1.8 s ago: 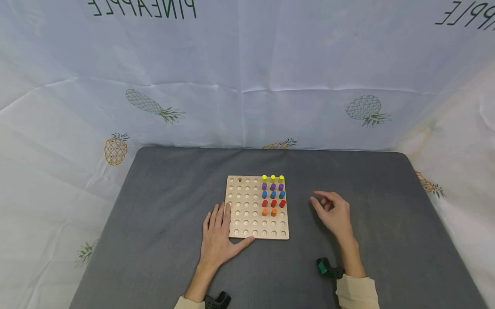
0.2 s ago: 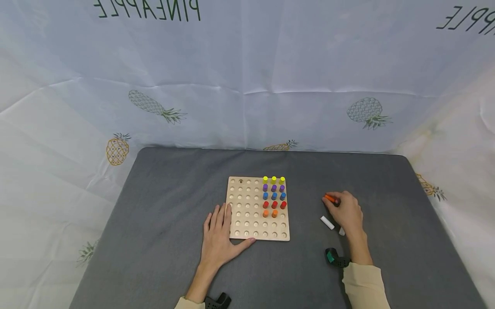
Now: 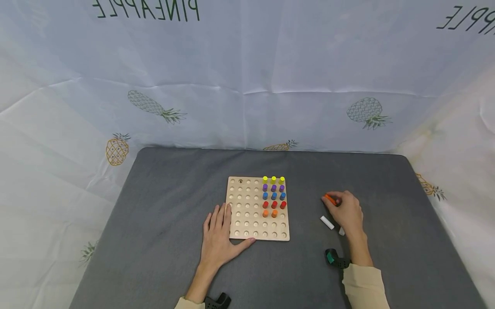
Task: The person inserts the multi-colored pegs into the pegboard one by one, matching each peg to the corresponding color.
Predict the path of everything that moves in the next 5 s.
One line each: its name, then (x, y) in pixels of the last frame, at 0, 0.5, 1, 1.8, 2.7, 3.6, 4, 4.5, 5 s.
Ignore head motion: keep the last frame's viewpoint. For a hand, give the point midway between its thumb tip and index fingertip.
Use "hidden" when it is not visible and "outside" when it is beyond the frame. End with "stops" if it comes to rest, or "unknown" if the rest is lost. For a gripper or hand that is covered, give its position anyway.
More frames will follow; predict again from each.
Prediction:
orange peg: (330, 199) (327, 195) (317, 196) (302, 202) (289, 207) (284, 212) stops
right hand: (327, 198) (327, 197) (317, 200) (302, 206) (288, 212) (283, 216) stops

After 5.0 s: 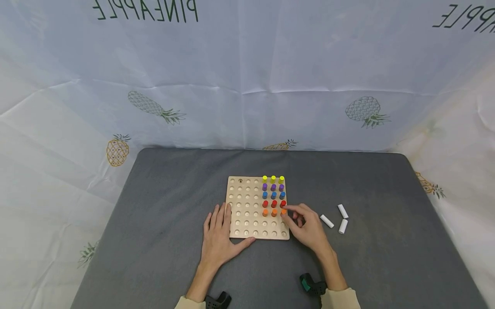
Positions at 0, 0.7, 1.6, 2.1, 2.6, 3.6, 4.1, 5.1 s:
white peg: (327, 221) (327, 221) (327, 221) (327, 221) (327, 220) (319, 211) (315, 210) (297, 212)
right hand: (283, 216) (306, 214) (324, 219) (324, 220) (324, 219) (320, 216) (316, 215) (296, 217)

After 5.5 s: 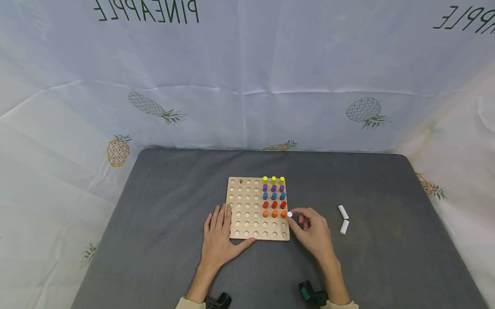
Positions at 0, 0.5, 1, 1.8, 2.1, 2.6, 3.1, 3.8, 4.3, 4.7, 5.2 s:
white peg: (290, 215) (281, 216) (270, 219) (265, 222) stops
right hand: (290, 220) (279, 222) (268, 226) (263, 227) (263, 227) (264, 226) (275, 220) (312, 210) (326, 210) (336, 209) (343, 209)

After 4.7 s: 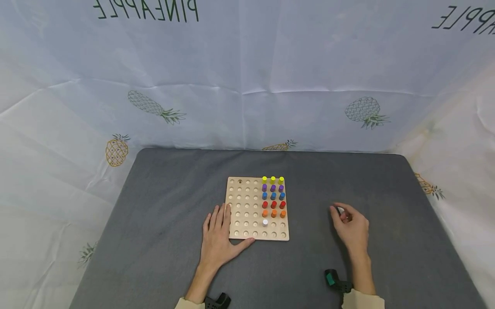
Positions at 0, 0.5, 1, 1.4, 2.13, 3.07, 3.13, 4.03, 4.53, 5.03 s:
white peg: (341, 210) (342, 212) (342, 211) (342, 211) (332, 205) (314, 205) (312, 205) (293, 212) (283, 215) (277, 220)
right hand: (335, 208) (342, 209) (343, 210) (342, 209) (334, 208) (314, 210) (312, 210) (293, 217) (283, 221) (275, 225)

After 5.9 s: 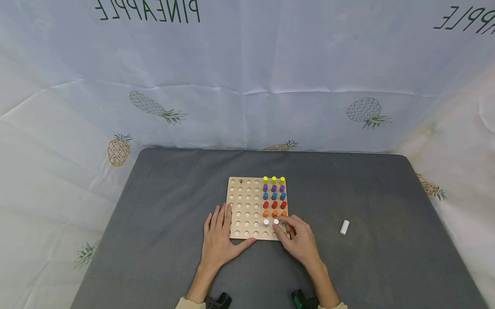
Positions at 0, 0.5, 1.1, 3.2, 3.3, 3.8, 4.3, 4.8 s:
right hand: (274, 228) (273, 227) (278, 226) (349, 222) (350, 223) (347, 226) (342, 225) (343, 225)

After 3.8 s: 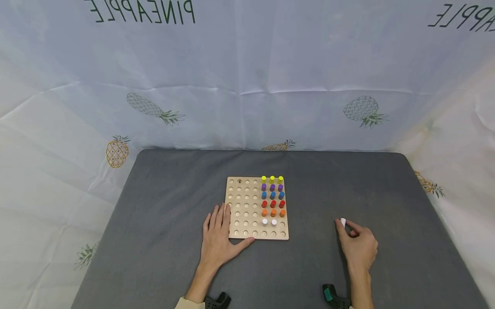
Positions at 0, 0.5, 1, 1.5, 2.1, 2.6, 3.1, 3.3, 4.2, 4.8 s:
white peg: (343, 223) (339, 224) (340, 225) (339, 224) (331, 217) (322, 215) (307, 214) (302, 215) (285, 218) (284, 221)
right hand: (346, 224) (341, 224) (341, 224) (341, 223) (334, 221) (324, 220) (309, 220) (304, 220) (286, 224) (283, 226)

